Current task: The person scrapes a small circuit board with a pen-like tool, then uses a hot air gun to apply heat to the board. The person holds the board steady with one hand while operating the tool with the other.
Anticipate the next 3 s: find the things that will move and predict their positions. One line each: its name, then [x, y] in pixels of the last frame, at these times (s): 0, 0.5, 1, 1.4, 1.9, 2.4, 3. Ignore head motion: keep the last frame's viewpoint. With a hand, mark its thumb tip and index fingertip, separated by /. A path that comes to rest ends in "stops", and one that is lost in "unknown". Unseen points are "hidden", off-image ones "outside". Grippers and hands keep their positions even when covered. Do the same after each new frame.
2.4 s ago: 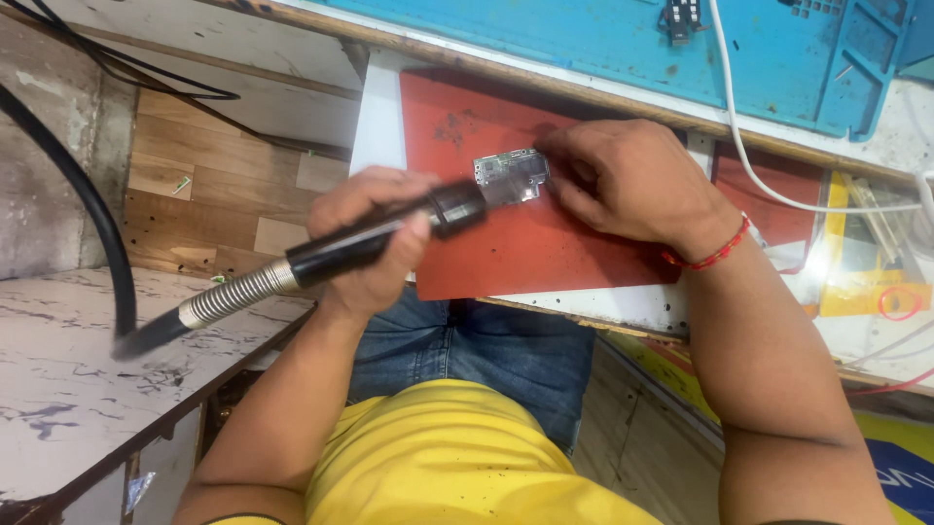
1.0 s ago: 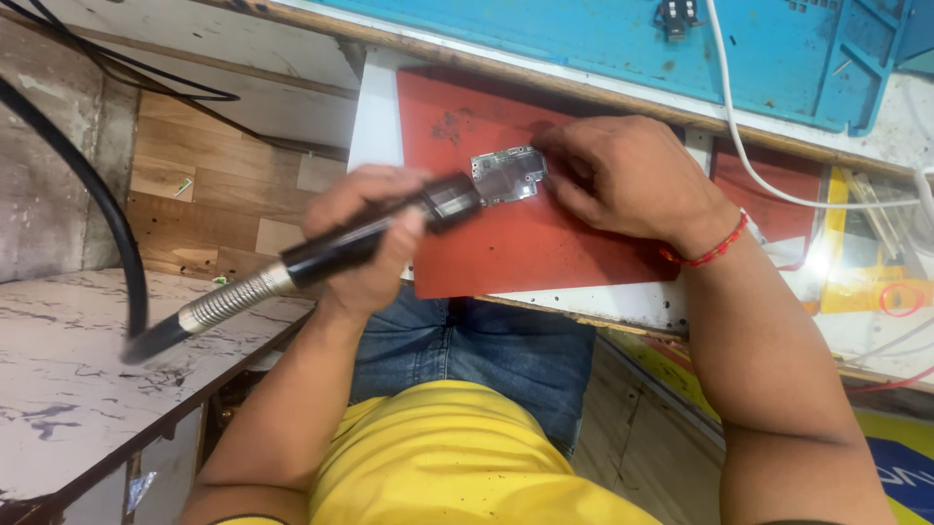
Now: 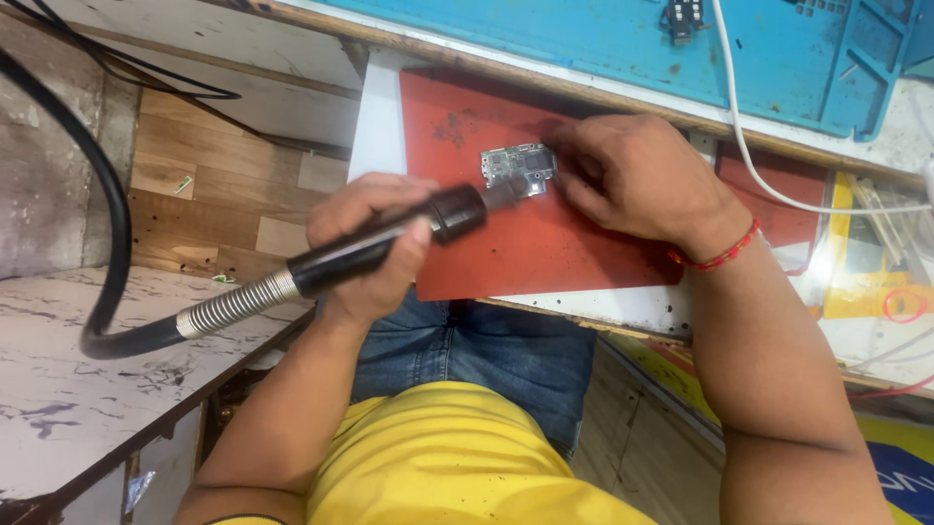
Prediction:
left hand: [422, 218]/[413, 191] [442, 221]/[432, 190] [432, 217]/[422, 190] [424, 209]/[415, 182] stops

